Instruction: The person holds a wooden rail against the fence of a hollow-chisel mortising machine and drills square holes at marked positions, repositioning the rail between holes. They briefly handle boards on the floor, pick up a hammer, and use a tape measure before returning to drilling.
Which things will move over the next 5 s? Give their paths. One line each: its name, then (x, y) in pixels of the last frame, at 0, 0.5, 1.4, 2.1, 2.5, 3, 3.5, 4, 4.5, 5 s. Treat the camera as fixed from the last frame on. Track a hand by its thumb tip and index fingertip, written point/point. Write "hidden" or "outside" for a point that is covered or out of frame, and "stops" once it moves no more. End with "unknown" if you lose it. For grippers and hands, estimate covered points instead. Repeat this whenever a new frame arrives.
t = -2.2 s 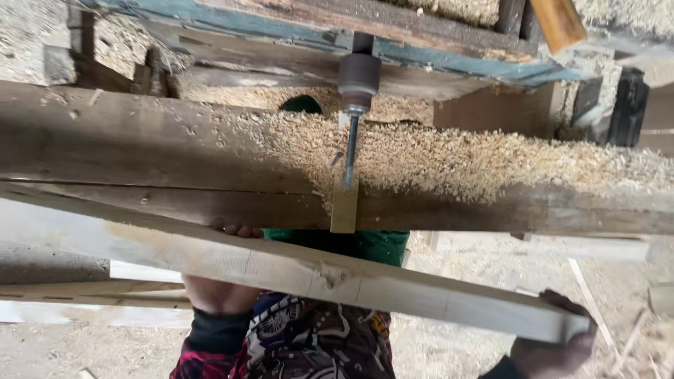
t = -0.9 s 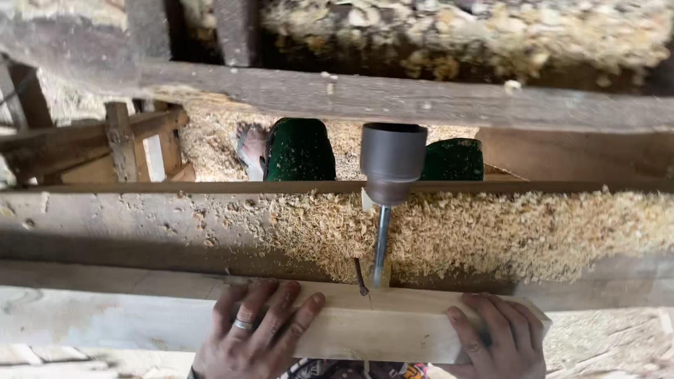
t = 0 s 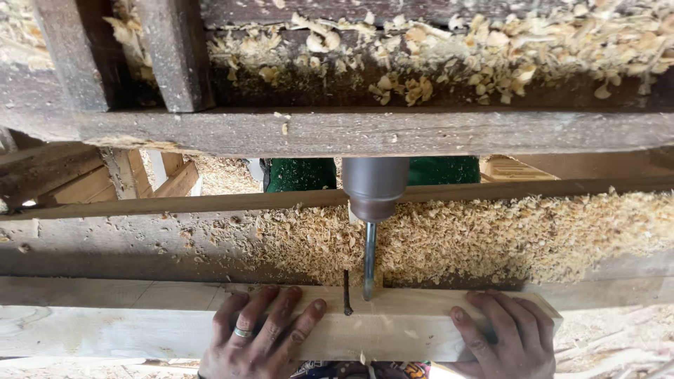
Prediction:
long pale wooden rail: (195, 320) (196, 303) (193, 321) (194, 318) (188, 312) (189, 306) (192, 327) (193, 319) (189, 307) (185, 308)
left hand: (306, 328)/(314, 299) (290, 301)/(307, 265) (308, 329)/(292, 288) (320, 329)/(292, 280) (322, 328)/(283, 267) (312, 334)/(287, 272) (329, 348)/(298, 291) (311, 328)/(297, 279) (324, 329)/(291, 274) (308, 327)/(285, 272)
right hand: (443, 342)/(457, 304) (427, 332)/(456, 278) (462, 331)/(458, 306) (438, 333)/(466, 288) (432, 331)/(461, 281) (443, 331)/(466, 290) (472, 333)/(467, 306) (448, 335)/(470, 286) (440, 335)/(469, 289) (436, 341)/(467, 290)

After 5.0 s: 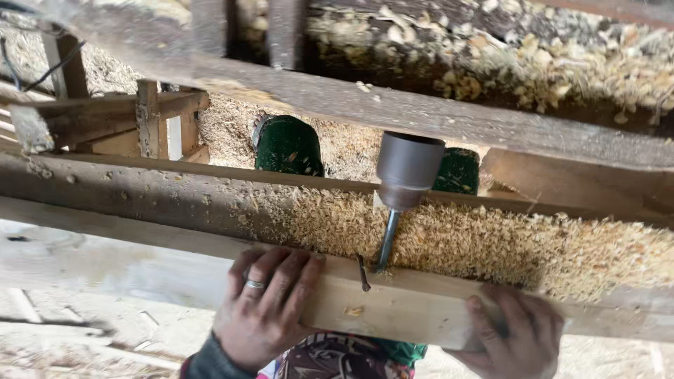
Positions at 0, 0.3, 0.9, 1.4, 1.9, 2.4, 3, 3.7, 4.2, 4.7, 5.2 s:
long pale wooden rail: (211, 274) (207, 279) (220, 287) (225, 297) (226, 290) (222, 275) (166, 279) (177, 288) (175, 272) (183, 285) (189, 278)
left hand: (323, 309)/(311, 252) (325, 318)/(305, 254) (338, 326)/(325, 270) (331, 313)/(326, 277) (328, 311)/(326, 262) (331, 317)/(328, 259) (283, 314)/(278, 272) (296, 320)/(280, 263) (277, 291)/(276, 251) (286, 312)/(289, 272) (315, 324)/(292, 259)
right hand: (437, 344)/(475, 296) (432, 348)/(466, 300) (458, 340)/(472, 312) (478, 340)/(481, 319) (457, 334)/(480, 306) (457, 343)/(487, 310) (475, 356)/(478, 343) (453, 345)/(481, 309) (458, 345)/(490, 306) (477, 360)/(489, 331) (480, 348)/(503, 305)

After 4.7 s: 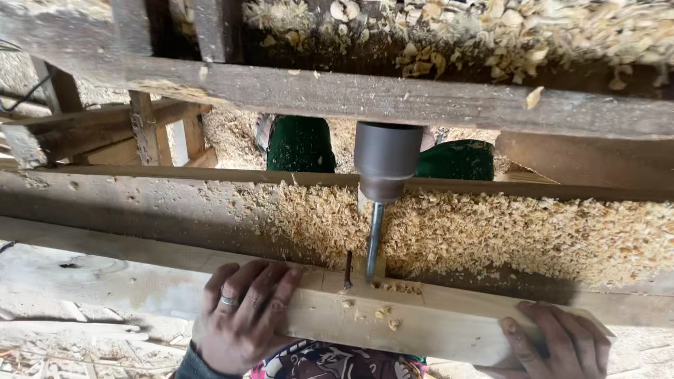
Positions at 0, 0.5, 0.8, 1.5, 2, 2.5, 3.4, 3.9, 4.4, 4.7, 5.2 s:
long pale wooden rail: (190, 284) (193, 278) (194, 280) (187, 276) (189, 267) (196, 294) (202, 280) (207, 278) (213, 289) stops
left hand: (291, 306)/(289, 267) (320, 317)/(291, 253) (308, 303)/(290, 255) (266, 293)/(286, 258) (273, 284)/(288, 247) (312, 322)/(299, 271) (307, 305)/(299, 259) (317, 307)/(302, 251) (307, 306)/(310, 268) (325, 324)/(309, 267) (309, 311)/(311, 265)
right hand: (496, 348)/(506, 318) (497, 335)/(521, 290) (510, 307)/(508, 295) (484, 340)/(499, 315) (483, 339)/(508, 306) (505, 340)/(511, 320) (484, 330)/(501, 295) (494, 326)/(517, 290) (512, 337)/(518, 316) (523, 331)/(521, 314) (474, 310)/(466, 292)

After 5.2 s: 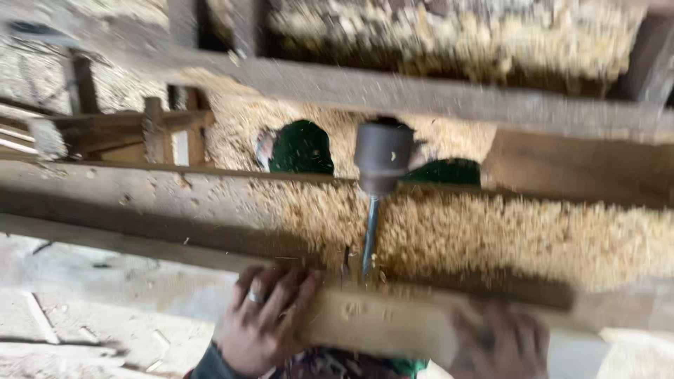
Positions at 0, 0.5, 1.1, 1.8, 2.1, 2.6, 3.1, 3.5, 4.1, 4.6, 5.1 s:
long pale wooden rail: (219, 290) (204, 267) (185, 288) (194, 267) (186, 268) (199, 261) (195, 268) (198, 285) (197, 291) (199, 296) (207, 277)
left hand: (309, 310)/(314, 261) (310, 302)/(303, 245) (317, 327)/(295, 273) (313, 322)/(288, 249) (308, 322)/(286, 254) (297, 306)/(290, 250) (312, 317)/(291, 244) (320, 344)/(296, 269) (325, 338)/(299, 268) (332, 328)/(299, 264) (322, 325)/(300, 255)
right hand: (469, 314)/(461, 295) (433, 326)/(452, 284) (458, 353)/(462, 325) (465, 322)/(472, 288) (444, 334)/(459, 322) (464, 311)/(467, 297) (457, 323)/(459, 303) (466, 336)/(462, 315) (479, 348)/(470, 323) (485, 344)/(477, 311) (474, 311)/(482, 300)

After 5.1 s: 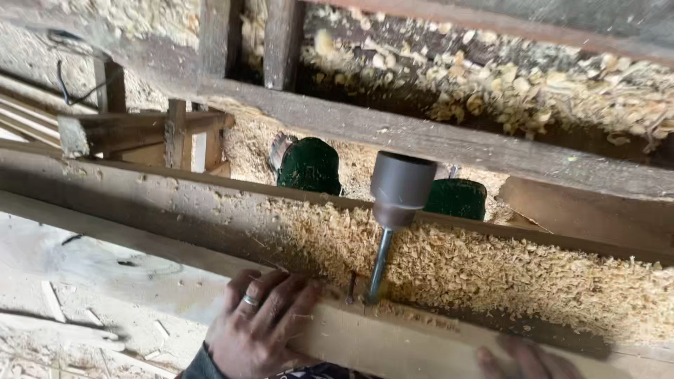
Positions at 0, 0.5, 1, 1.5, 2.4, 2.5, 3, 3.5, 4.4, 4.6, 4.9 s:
long pale wooden rail: (216, 290) (192, 275) (146, 268) (218, 283) (252, 319) (269, 327) (264, 318) (262, 319) (273, 320) (274, 321) (280, 299)
left hand: (328, 353)/(312, 279) (302, 336)/(282, 264) (252, 328)/(231, 252) (331, 352)/(317, 278) (241, 338)/(234, 283) (253, 349)/(244, 286) (255, 343)/(248, 278) (255, 337)/(246, 276) (274, 359)/(257, 281) (275, 354)/(259, 278) (277, 332)/(260, 259)
right hand: (488, 351)/(498, 341) (427, 377)/(463, 328) (382, 349)/(426, 300) (501, 361)/(502, 342) outside/(506, 369) outside/(490, 371) outside/(464, 348) outside/(460, 346) outside/(471, 347) outside/(474, 342) (444, 365)/(486, 321)

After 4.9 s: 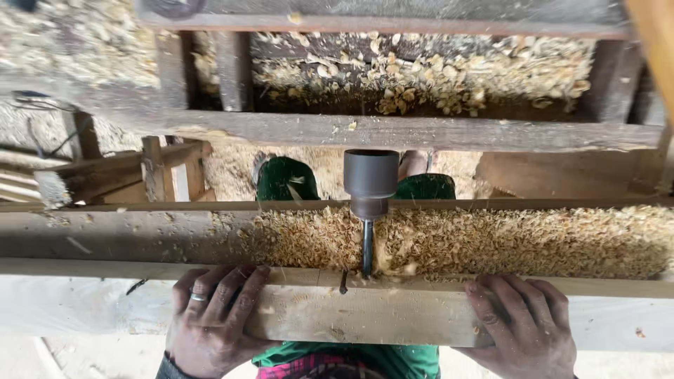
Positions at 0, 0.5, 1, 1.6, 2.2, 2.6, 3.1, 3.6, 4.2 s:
long pale wooden rail: (282, 305) (286, 317) (275, 309) (291, 332) (292, 312) (289, 308) (293, 330) (297, 325) (293, 320)
left hand: (285, 338)/(257, 271) (279, 347)/(259, 277) (268, 335)/(253, 277) (279, 341)/(266, 293) (294, 340)/(266, 279) (282, 335)/(263, 273) (294, 355)/(272, 290) (300, 352)/(276, 286) (288, 334)/(271, 275)
right hand: (447, 337)/(476, 288) (460, 340)/(474, 311) (458, 336)/(468, 302) (482, 346)/(478, 324) (466, 344)/(486, 294) (472, 333)/(477, 308) (482, 344)/(487, 312) (478, 362)/(496, 310) (492, 335)/(485, 316)

